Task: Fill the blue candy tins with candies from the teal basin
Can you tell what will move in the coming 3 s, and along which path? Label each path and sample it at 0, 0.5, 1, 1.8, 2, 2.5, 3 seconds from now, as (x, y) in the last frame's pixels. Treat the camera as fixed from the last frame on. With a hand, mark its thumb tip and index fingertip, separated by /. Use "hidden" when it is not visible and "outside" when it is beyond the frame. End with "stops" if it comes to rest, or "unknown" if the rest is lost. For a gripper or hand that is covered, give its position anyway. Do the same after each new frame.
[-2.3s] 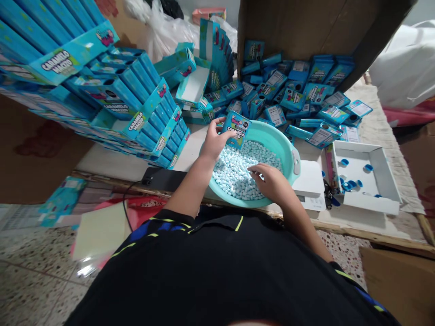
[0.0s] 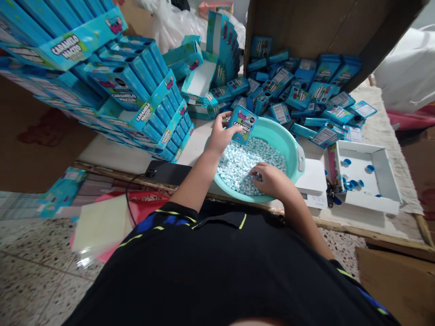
right hand: (255, 179)/(249, 178) (254, 178)/(248, 179) (253, 177)/(247, 177) (252, 181)/(248, 181) (253, 181)/(249, 181) (253, 179)/(250, 178) (257, 173)/(250, 168)

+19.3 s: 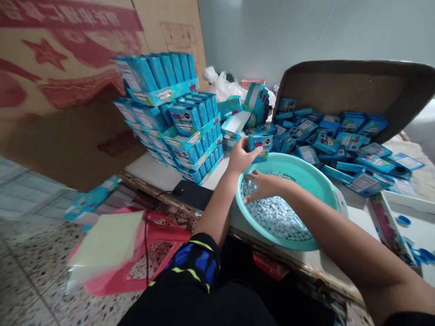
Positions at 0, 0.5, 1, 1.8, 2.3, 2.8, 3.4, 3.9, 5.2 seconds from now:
blue candy tin: (259, 148) (262, 149) (264, 154) (267, 163) (269, 167) (269, 168) (268, 165) (268, 163) (266, 157)

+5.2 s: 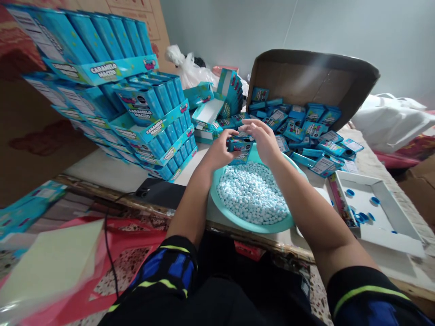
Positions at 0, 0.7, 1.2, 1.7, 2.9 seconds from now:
blue candy tin: (240, 149) (239, 148) (238, 146) (229, 137) (238, 146)
left hand: (241, 154)/(239, 135) (241, 152)/(238, 133) (239, 149)/(236, 130) (230, 138)/(221, 125) (239, 146)/(230, 139)
right hand: (250, 124)/(243, 126) (247, 133)/(242, 132) (257, 119)/(238, 131) (238, 173)/(241, 171) (240, 199)/(235, 181)

